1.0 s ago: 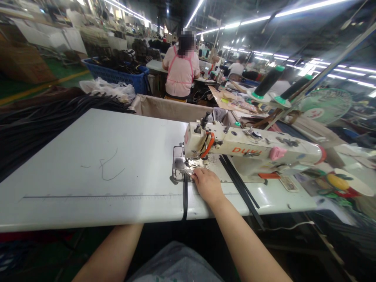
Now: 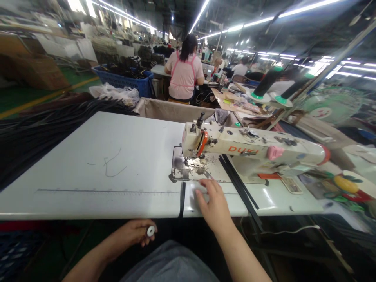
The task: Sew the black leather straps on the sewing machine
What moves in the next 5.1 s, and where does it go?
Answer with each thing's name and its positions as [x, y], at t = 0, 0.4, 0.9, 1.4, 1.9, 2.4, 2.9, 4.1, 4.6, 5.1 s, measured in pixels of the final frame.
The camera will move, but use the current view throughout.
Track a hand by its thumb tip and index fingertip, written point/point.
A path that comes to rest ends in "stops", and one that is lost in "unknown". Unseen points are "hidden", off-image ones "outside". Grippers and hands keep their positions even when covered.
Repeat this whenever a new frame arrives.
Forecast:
pink thread snips: [210, 177] [210, 177] [210, 177] [210, 177] [210, 177] [210, 177] [210, 177] [206, 196] [190, 212] [188, 221]
metal bobbin case with bobbin: [151, 231] [161, 230] [171, 233] [175, 233] [173, 229] [169, 222] [168, 218] [170, 204] [171, 207] [174, 210]
left hand: [155, 227]/[156, 233] [163, 223]/[168, 221] [169, 226]/[179, 224] [175, 229]/[183, 228] [174, 230]/[181, 223] [170, 223]/[177, 215] [168, 220]/[174, 209] [172, 208]/[176, 196] [169, 203]/[177, 205] [172, 209]/[180, 207]
right hand: [198, 192]/[196, 184] [172, 221]/[169, 230] [185, 215]/[187, 221] [188, 214]/[189, 220] [191, 212]/[193, 220] [196, 207]/[198, 214] [211, 197]/[210, 197] [211, 200]/[205, 202] [192, 213]/[188, 216] [192, 221]/[184, 216]

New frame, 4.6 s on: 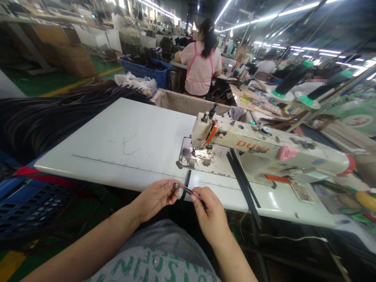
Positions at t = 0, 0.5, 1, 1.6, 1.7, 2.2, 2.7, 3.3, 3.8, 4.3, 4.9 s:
pink thread snips: [192, 193] [189, 199] [188, 200] [188, 201] [188, 201] [188, 201] [189, 202] [201, 200] [216, 182] [236, 177] [236, 177]
metal bobbin case with bobbin: [176, 186] [178, 189] [178, 192] [178, 196] [178, 196] [178, 198] [178, 198] [177, 195] [173, 191] [171, 201] [169, 201]
left hand: [175, 182]/[181, 186] [177, 186]/[183, 188] [178, 189]/[184, 195] [178, 191]/[183, 197] [178, 190]/[183, 198] [178, 193]/[184, 201] [179, 193]/[184, 201] [181, 201]/[187, 192] [173, 190]/[179, 186] [171, 198]/[176, 196] [169, 199]/[173, 196]
right hand: [194, 194]/[190, 196] [194, 200]/[187, 196] [196, 200]/[188, 195] [196, 200]/[188, 195] [196, 200]/[188, 195] [196, 202]/[189, 197] [197, 202]/[189, 196] [191, 200]/[191, 197] [211, 181]/[212, 175] [213, 151]/[202, 156] [211, 149]/[204, 154]

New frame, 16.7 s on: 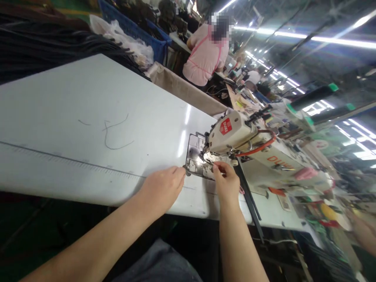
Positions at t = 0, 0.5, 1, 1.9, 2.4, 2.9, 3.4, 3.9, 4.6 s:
pink thread snips: [238, 185] [238, 185] [238, 185] [238, 185] [235, 182] [226, 171] [213, 159] stops
right hand: [215, 167]/[213, 165] [206, 154]/[209, 157] [207, 151]/[209, 155] [219, 160]/[215, 167] [234, 181]/[233, 177] [227, 171]/[223, 171] [205, 156]/[206, 154] [206, 154]/[205, 157] [207, 158]/[207, 158]

